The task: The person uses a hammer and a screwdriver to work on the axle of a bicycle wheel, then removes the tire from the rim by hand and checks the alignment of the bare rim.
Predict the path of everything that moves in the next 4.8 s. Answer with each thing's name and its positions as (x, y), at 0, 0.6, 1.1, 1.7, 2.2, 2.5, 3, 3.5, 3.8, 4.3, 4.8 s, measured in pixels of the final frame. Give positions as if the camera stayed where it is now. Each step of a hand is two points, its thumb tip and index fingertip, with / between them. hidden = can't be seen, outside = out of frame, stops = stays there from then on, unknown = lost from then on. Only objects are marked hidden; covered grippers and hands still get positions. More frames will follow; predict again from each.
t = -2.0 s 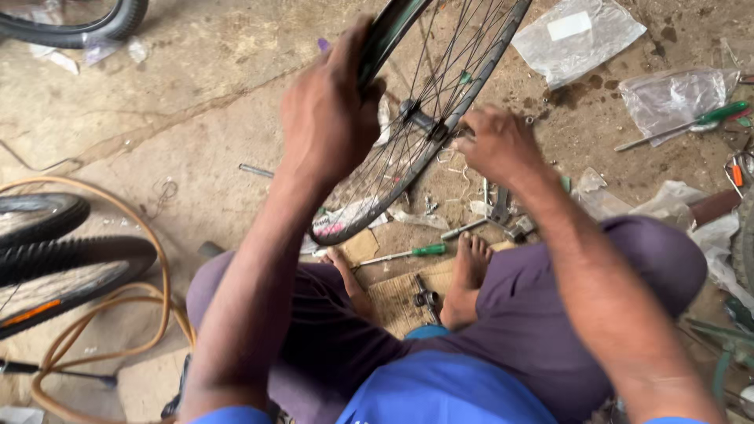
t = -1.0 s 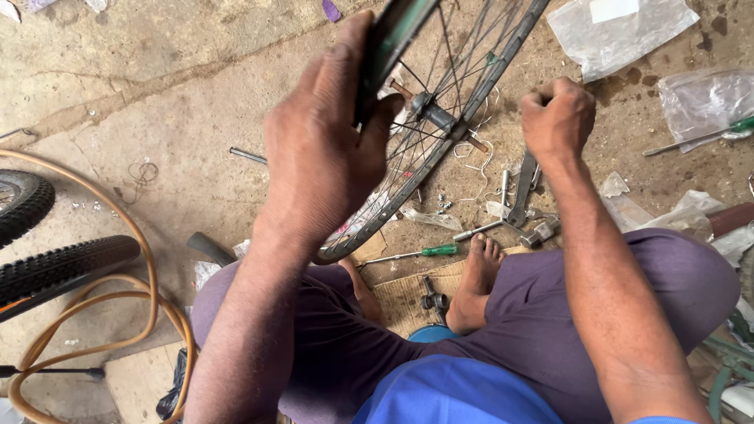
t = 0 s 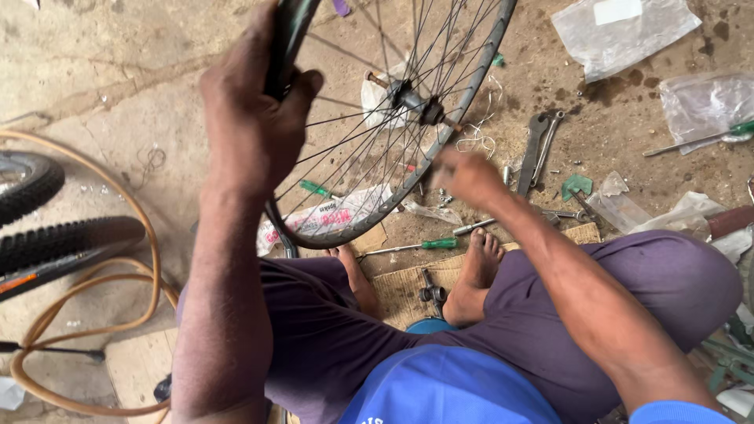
spoked metal bicycle wheel: (413, 101) (414, 110) (414, 113) (419, 111) (400, 111) (400, 105) (406, 115) (408, 116) (409, 108) (418, 111) (420, 116)
green rubber rim strip: (290, 26) (280, 42) (280, 44) (298, 40) (271, 41) (268, 44) (391, 62) (386, 66) (372, 54) (396, 54) (401, 46)
left hand: (316, 78)/(277, 8) (296, 102)/(259, 40) (296, 102)/(259, 47) (304, 103)/(270, 43) (291, 96)/(256, 36) (292, 84)/(251, 12) (397, 136)/(346, 50) (380, 134)/(342, 57) (373, 123)/(333, 49) (382, 136)/(350, 55) (382, 127)/(352, 49)
right hand: (449, 179)/(443, 172) (455, 108)/(443, 107) (455, 117)/(449, 123) (429, 160)/(429, 166) (519, 147)/(523, 153) (446, 252)/(445, 252) (452, 122)/(460, 109) (507, 118)/(512, 121) (433, 270)/(423, 263) (471, 114)/(469, 117) (470, 232)/(478, 230)

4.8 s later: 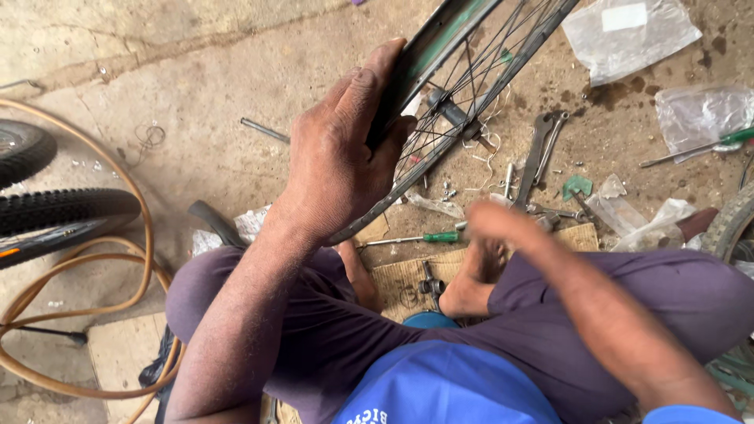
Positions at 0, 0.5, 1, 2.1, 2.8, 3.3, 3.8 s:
spoked metal bicycle wheel: (450, 112) (450, 105) (438, 101) (476, 140) (511, 133) (523, 140) (471, 162)
green rubber rim strip: (438, 41) (409, 46) (397, 52) (506, 72) (521, 92) (530, 105) (392, 151)
left hand: (409, 122)/(391, 41) (412, 110)/(382, 31) (418, 90)/(387, 27) (452, 194)/(432, 118) (419, 155)/(423, 121) (414, 136)/(405, 124) (405, 132)/(407, 143)
right hand: (470, 237)/(478, 235) (465, 126)/(472, 117) (388, 187)/(392, 191) (456, 150)/(447, 137) (444, 139)/(437, 137) (446, 169)/(444, 149) (514, 67)/(506, 65)

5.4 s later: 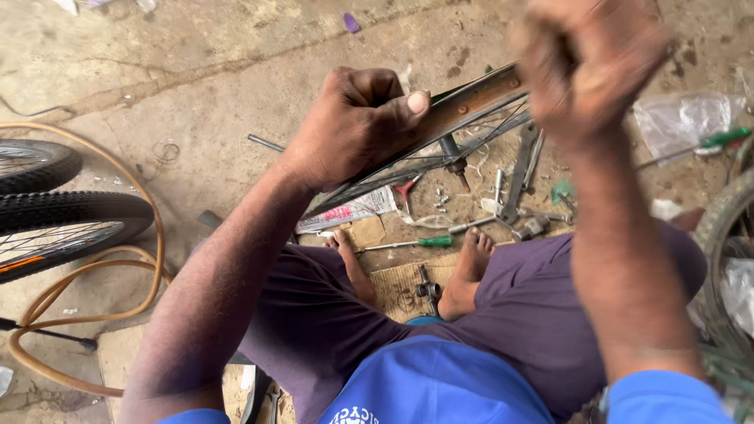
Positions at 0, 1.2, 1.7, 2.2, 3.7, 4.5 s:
spoked metal bicycle wheel: (450, 144) (445, 137) (468, 116) (491, 95) (484, 100) (423, 130)
green rubber rim strip: (424, 104) (361, 70) (229, 151) (119, 155) (153, 162) (153, 162)
left hand: (423, 102)/(396, 129) (359, 64)/(358, 61) (105, 119)/(95, 115) (63, 140)/outside (73, 138)/(63, 121) (392, 193)/(378, 109)
right hand: (498, 53)/(504, 46) (425, 115)/(443, 121) unknown

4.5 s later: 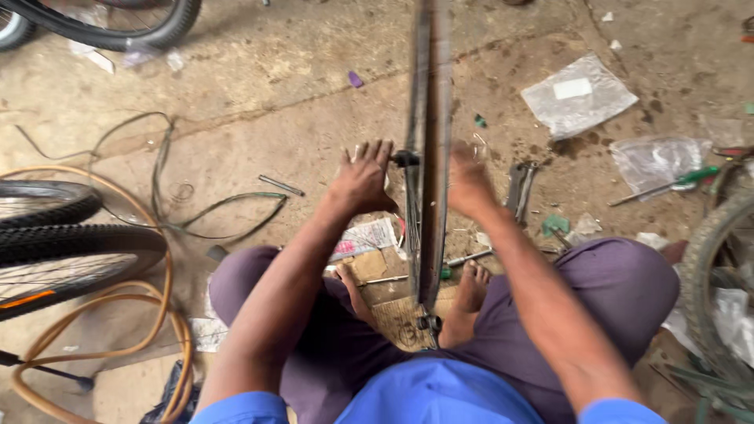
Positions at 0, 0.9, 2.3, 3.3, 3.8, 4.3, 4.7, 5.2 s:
spoked metal bicycle wheel: (424, 160) (427, 173) (425, 172) (438, 178) (433, 176) (443, 177) (452, 185) (438, 183)
left hand: (396, 212)/(388, 140) (405, 144)/(392, 149) (392, 172)/(395, 178) (396, 171)/(398, 180) (397, 173)/(406, 176) (427, 217)/(406, 167) (431, 159)/(407, 189) (413, 156)/(403, 153)
right hand: (459, 183)/(450, 143) (458, 145)/(465, 172) (454, 167)/(452, 175) (454, 171)/(450, 166) (456, 178)/(451, 174) (455, 199)/(461, 173) (467, 166)/(464, 176) (466, 163)/(464, 160)

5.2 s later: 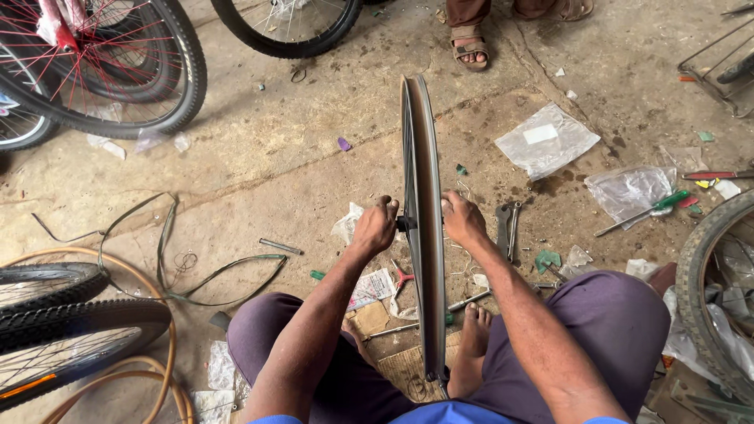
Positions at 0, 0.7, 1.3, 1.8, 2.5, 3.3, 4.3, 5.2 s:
left hand: (394, 201)/(386, 199) (389, 207)/(388, 193) (386, 205)/(389, 192) (388, 206)/(388, 193) (385, 207)/(388, 195) (384, 209)/(386, 193) (400, 209)/(389, 197) (413, 243)/(393, 215)
right hand: (445, 202)/(443, 200) (461, 194)/(455, 214) (449, 197)/(459, 189) (450, 207)/(453, 215) (454, 199)/(457, 209) (463, 193)/(456, 214) (451, 203)/(455, 214) (439, 188)/(446, 185)

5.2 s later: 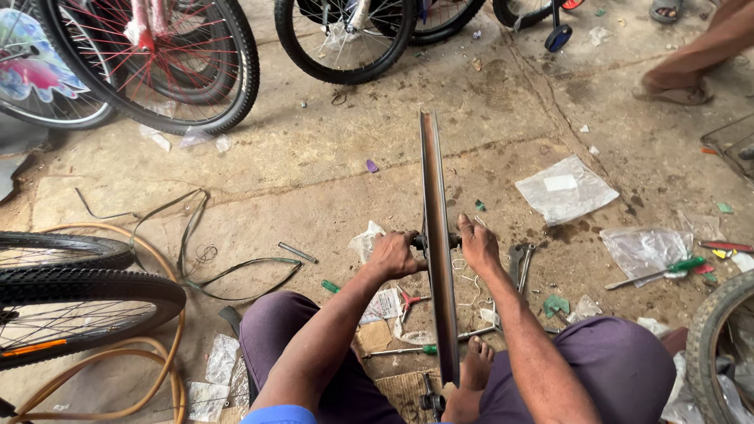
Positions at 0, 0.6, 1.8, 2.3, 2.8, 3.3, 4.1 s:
spoked metal bicycle wheel: (437, 241) (422, 219) (448, 173) (456, 163) (454, 170) (460, 161) (450, 148)
left hand: (434, 264)/(416, 236) (419, 244)/(403, 217) (351, 117)/(352, 118) (346, 121)/(352, 135) (340, 119)/(350, 125) (345, 104)/(364, 113) (334, 101)/(347, 116)
right hand: (464, 216)/(470, 215) (491, 211)/(466, 219) (571, 177)/(571, 170) (579, 176)/(589, 176) (566, 186)/(590, 163) (567, 173)/(591, 163) (563, 131)/(566, 146)

